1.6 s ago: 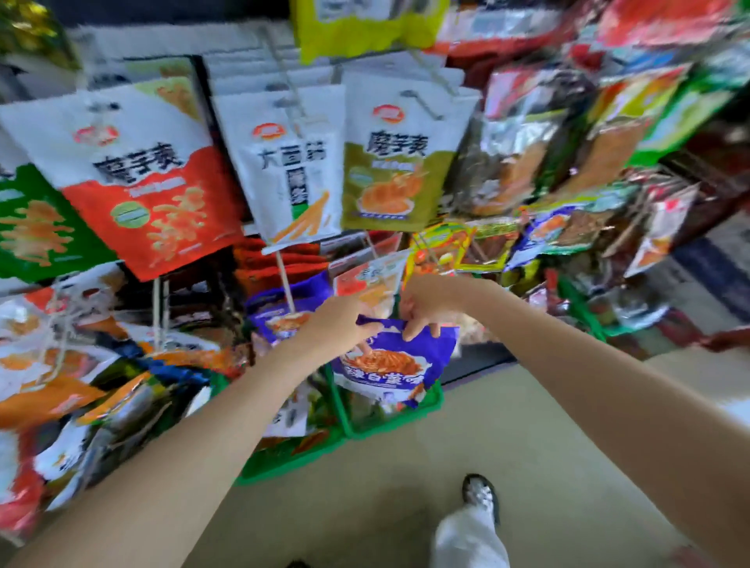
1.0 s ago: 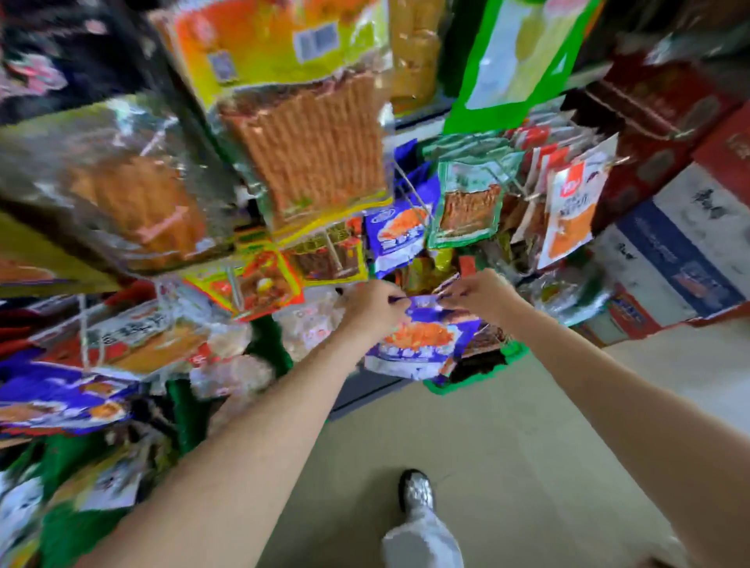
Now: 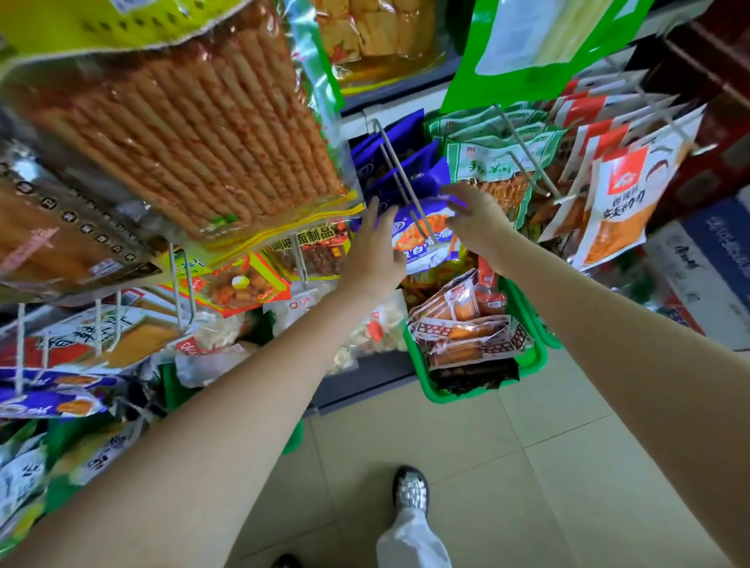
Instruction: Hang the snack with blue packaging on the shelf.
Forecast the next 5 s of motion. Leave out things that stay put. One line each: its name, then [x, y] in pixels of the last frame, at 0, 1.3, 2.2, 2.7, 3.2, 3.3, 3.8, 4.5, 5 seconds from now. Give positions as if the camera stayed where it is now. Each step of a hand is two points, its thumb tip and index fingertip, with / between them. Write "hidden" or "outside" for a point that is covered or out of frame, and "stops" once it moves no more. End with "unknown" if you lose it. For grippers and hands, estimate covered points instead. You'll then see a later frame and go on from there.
blue snack packet: [53, 398] [50, 384] [414, 348] [430, 261] [431, 240] [434, 238] [459, 238] stops
blue snack packet: hidden [41, 377] [41, 377] [41, 377] [41, 377] [41, 377] [41, 377] [28, 360] [72, 438]
left hand: [394, 247]/[393, 205] outside [359, 349]/[368, 351] [402, 244]/[409, 251] [395, 254]/[392, 198] [387, 266]/[398, 220] [32, 423]/[88, 373] outside outside
right hand: [456, 223]/[438, 192] outside [428, 346]/[434, 360] [475, 242]/[458, 237] [463, 230]/[444, 202] [476, 220]/[450, 200] [37, 415]/[58, 427] outside outside

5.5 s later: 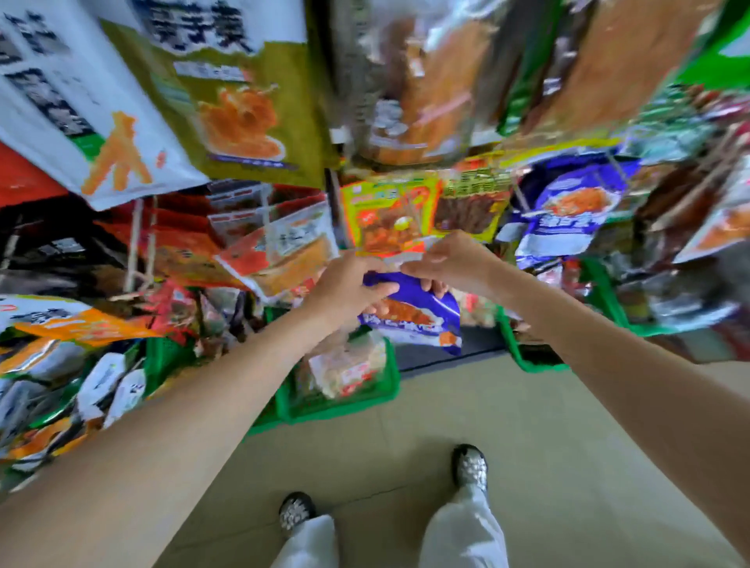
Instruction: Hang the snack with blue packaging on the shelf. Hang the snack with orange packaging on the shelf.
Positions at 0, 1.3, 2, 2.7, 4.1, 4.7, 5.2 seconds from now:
blue snack packet: [412, 314] [546, 245] [572, 231] [572, 231] hidden hidden hidden
orange and white snack pouch: [64, 321] [64, 321] [64, 321] [64, 321] outside outside outside
left hand: [390, 287]/[391, 285] [599, 199]/[588, 175] [496, 257]/[501, 234] [54, 375]/[78, 367] outside outside outside
right hand: [403, 267]/[425, 286] [638, 190]/[627, 169] [544, 211]/[521, 223] [107, 320]/[101, 315] outside outside outside

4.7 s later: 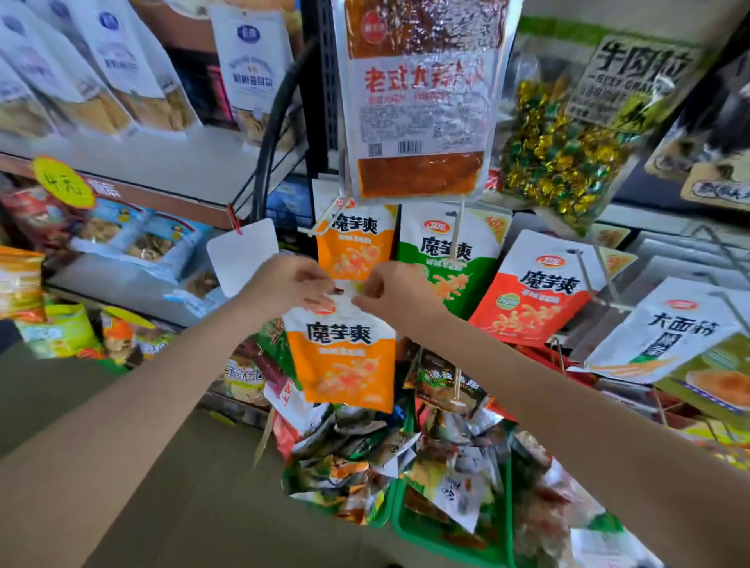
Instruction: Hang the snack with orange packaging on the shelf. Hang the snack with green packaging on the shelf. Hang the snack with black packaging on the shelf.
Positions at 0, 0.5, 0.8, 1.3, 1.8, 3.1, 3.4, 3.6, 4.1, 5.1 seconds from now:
orange and white snack pouch: [342, 348] [332, 283] [332, 281] [346, 257] [341, 249] stops
black snack packet: [451, 384] [451, 384] [451, 384] [451, 384] [451, 384] [451, 384] [454, 379] [451, 385] [491, 402] [518, 404]
left hand: [330, 289]/[330, 289] [307, 238]/[312, 229] [306, 232]/[310, 225] [313, 241]/[317, 201] [382, 294]/[394, 277] [418, 369]/[425, 363] [425, 382]/[431, 374] [427, 387]/[430, 382] [477, 388]/[481, 378] [665, 416]/[679, 392]
right hand: [354, 294]/[368, 296] [357, 231]/[332, 223] [356, 224]/[333, 226] [364, 228]/[371, 236] [419, 231]/[414, 205] [498, 423]/[491, 407] [478, 402]/[475, 386] [467, 410]/[466, 391] [508, 408]/[504, 384] [746, 433]/[725, 399]

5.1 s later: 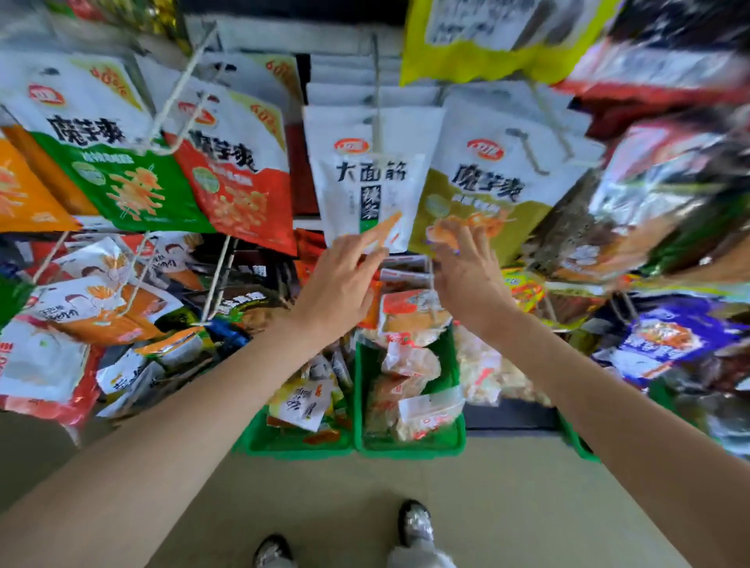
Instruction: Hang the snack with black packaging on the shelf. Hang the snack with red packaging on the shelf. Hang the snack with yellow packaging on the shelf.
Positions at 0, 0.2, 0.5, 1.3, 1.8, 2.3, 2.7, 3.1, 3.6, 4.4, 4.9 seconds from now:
olive green and white snack pouch: [486, 187] [470, 200] [472, 200] [485, 181] stops
yellow pork jerky pouch: [510, 33] [510, 33] [510, 33] outside outside outside stops
left hand: [360, 282]/[378, 252] [442, 245]/[462, 208] [477, 209]/[483, 176] outside outside outside outside outside outside outside outside
right hand: [448, 278]/[435, 248] [538, 239]/[525, 202] [555, 194]/[526, 136] outside outside outside outside outside outside outside outside

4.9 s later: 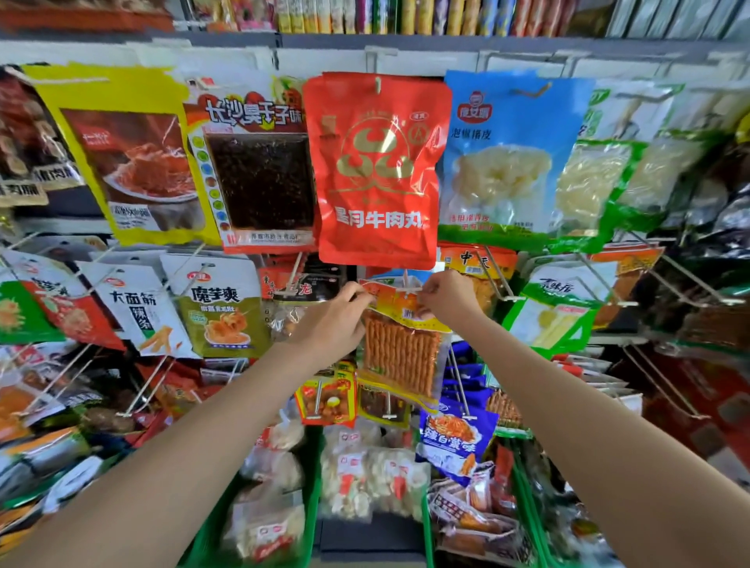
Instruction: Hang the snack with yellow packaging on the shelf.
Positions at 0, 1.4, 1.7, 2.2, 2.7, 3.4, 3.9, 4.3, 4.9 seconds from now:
yellow-topped clear packet of spicy sticks: [402, 345] [420, 339] [496, 400] [691, 361] [660, 353] [625, 292] stops
yellow-topped clear packet of spicy sticks: hidden hidden [392, 326] [392, 326] [392, 326] [392, 326] [404, 326] [397, 332] [537, 426]
left hand: [360, 317]/[372, 298] [396, 302]/[412, 283] [542, 323]/[531, 321] [699, 319]/[689, 321] [678, 299]/[671, 302] [591, 351]/[603, 330] [408, 333]/[412, 306] [401, 330]/[408, 309] [550, 349]/[535, 349]
right hand: [423, 295]/[420, 303] [428, 313]/[429, 317] [538, 341]/[546, 349] [733, 328]/[747, 332] [704, 301]/[713, 305] [659, 351]/[636, 354] [451, 327]/[430, 282] [427, 293]/[426, 297] [560, 340]/[566, 345]

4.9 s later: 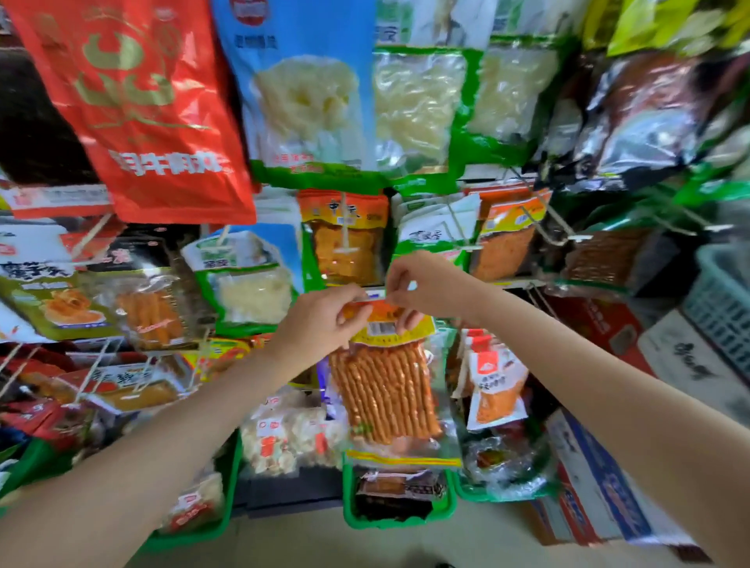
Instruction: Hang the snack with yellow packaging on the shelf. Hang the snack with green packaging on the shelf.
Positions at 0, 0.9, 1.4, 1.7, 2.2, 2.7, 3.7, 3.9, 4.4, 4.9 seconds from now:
yellow-topped clear packet of spicy sticks: [389, 384] [536, 283] [519, 242] [515, 258] stops
green and white pork skin packet: [246, 285] [246, 285] [246, 285] [246, 285] [246, 285] [243, 287] [455, 175] [472, 93] [447, 85] [449, 71]
left hand: [372, 305]/[367, 306] [552, 238]/[553, 238] [526, 257]/[533, 213] [486, 291]/[496, 258] [272, 337]/[284, 313] [166, 300]/[184, 273] [446, 71]/[452, 77] outside outside [352, 121]/[371, 82]
right hand: [390, 294]/[390, 299] [571, 234]/[575, 237] [568, 230]/[551, 216] [574, 263]/[551, 253] [317, 280]/[303, 249] [262, 255]/[267, 247] [487, 73]/[504, 70] outside outside [478, 70]/[455, 42]

